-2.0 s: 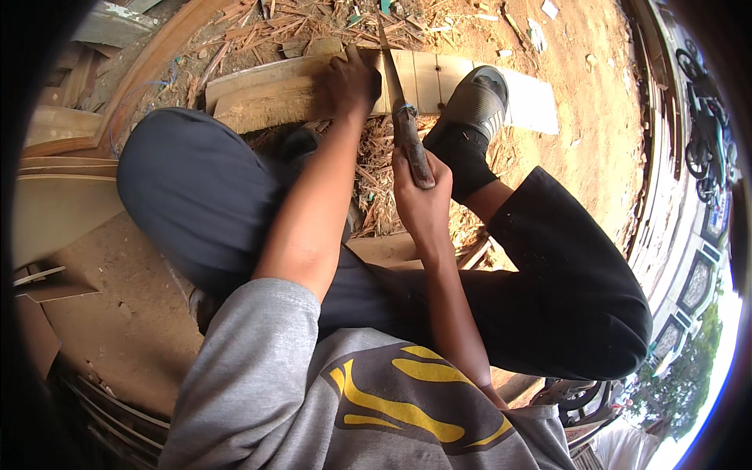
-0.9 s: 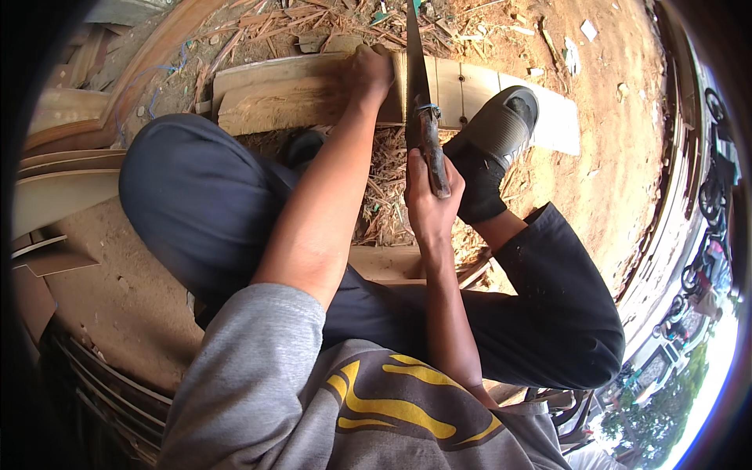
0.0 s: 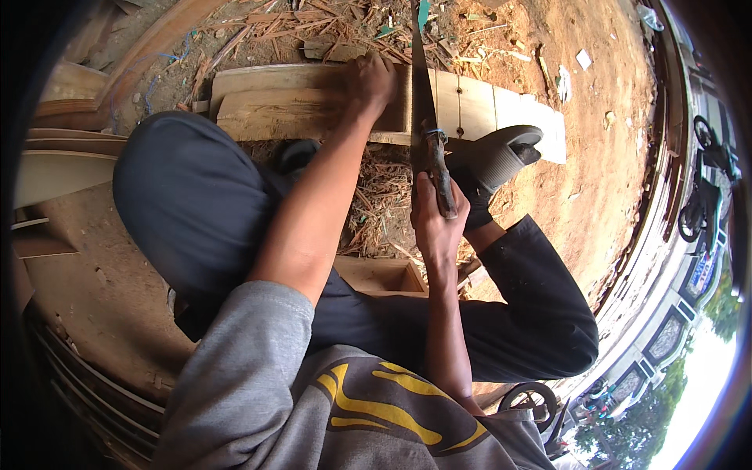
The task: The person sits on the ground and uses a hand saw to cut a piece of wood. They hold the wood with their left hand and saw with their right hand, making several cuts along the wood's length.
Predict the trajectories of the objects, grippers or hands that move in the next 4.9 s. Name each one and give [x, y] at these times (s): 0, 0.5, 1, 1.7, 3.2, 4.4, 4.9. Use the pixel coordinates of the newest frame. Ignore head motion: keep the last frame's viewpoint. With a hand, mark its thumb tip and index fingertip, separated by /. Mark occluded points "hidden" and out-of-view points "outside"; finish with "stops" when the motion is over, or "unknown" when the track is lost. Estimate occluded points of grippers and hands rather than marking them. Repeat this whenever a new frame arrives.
hand saw with dark wooden handle: [429, 123] [425, 117] [417, 118] [431, 132] [417, 144] [422, 157] [419, 121]
left hand: [386, 61]/[379, 65] [379, 67]/[371, 60] [385, 67]/[382, 63] [382, 50]/[369, 57] [382, 47]/[374, 67] [384, 52]/[376, 70] [376, 48]/[366, 64]
right hand: [423, 176]/[419, 189] [423, 169]/[420, 184] [418, 169]/[416, 189] [426, 188]/[419, 198] [405, 199]/[404, 200] [412, 210]/[408, 217] [408, 169]/[405, 176]

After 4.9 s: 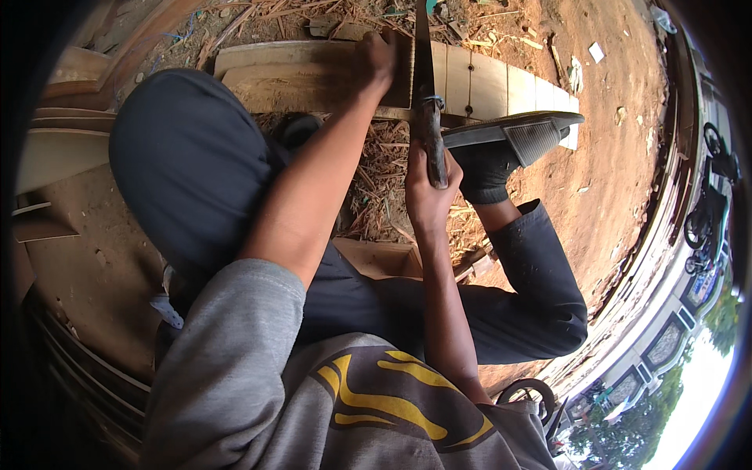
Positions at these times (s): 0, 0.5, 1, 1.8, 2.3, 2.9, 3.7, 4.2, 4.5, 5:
hand saw with dark wooden handle: [429, 98] [426, 88] [432, 127] [426, 113] [433, 141] [427, 87] [425, 85] [422, 138] [423, 83] [428, 119]
right hand: [416, 147]/[412, 154] [415, 141]/[410, 151] [425, 182]/[419, 195] [417, 168]/[413, 178] [422, 200]/[417, 210] [417, 137]/[413, 148] [414, 138]/[410, 148] [412, 197]/[407, 203] [409, 137]/[407, 146] [417, 179]/[414, 181]

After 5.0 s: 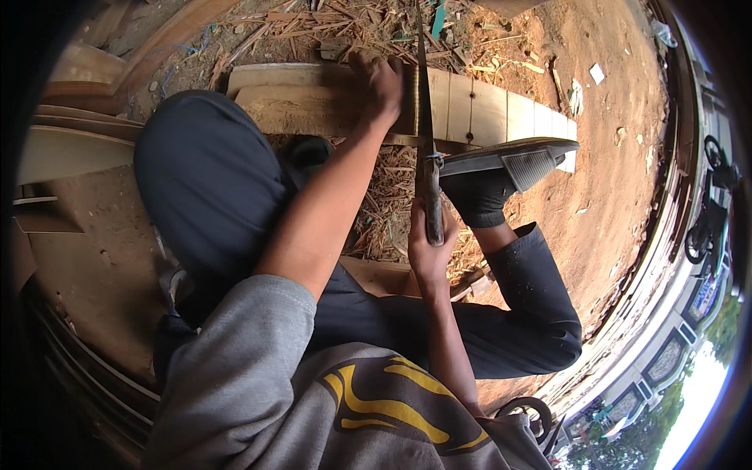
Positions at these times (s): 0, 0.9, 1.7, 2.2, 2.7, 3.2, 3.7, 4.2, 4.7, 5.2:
hand saw with dark wooden handle: [429, 147] [436, 167] [430, 167] [430, 133] [428, 115] [431, 148] [431, 172] [427, 145] [433, 111] [432, 137]
right hand: [417, 204]/[414, 205] [426, 224]/[423, 229] [421, 225]/[417, 231] [421, 184]/[417, 190] [419, 163]/[415, 176] [420, 206]/[415, 214] [421, 228]/[418, 234] [416, 199]/[411, 204] [422, 158]/[417, 169] [422, 189]/[418, 202]

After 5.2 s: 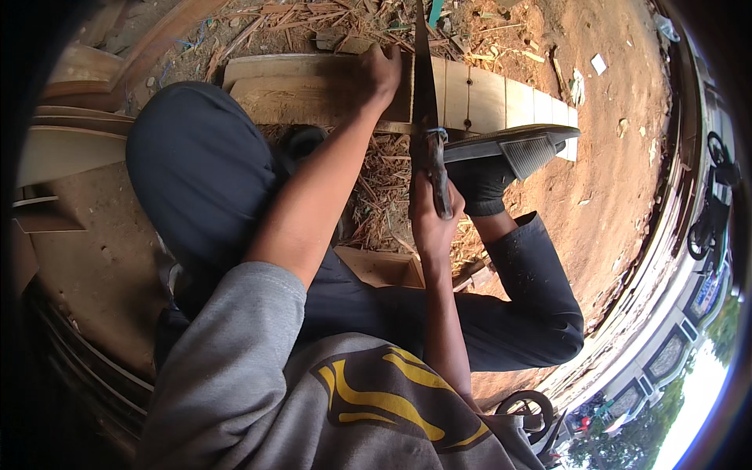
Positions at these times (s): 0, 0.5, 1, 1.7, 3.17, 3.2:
hand saw with dark wooden handle: [430, 123] [430, 158] [429, 145] [429, 154] [430, 92] [428, 93]
right hand: [420, 177]/[416, 190] [421, 215]/[417, 213] [419, 201]/[416, 211] [416, 211]/[413, 213] [420, 145]/[416, 160] [419, 137]/[416, 153]

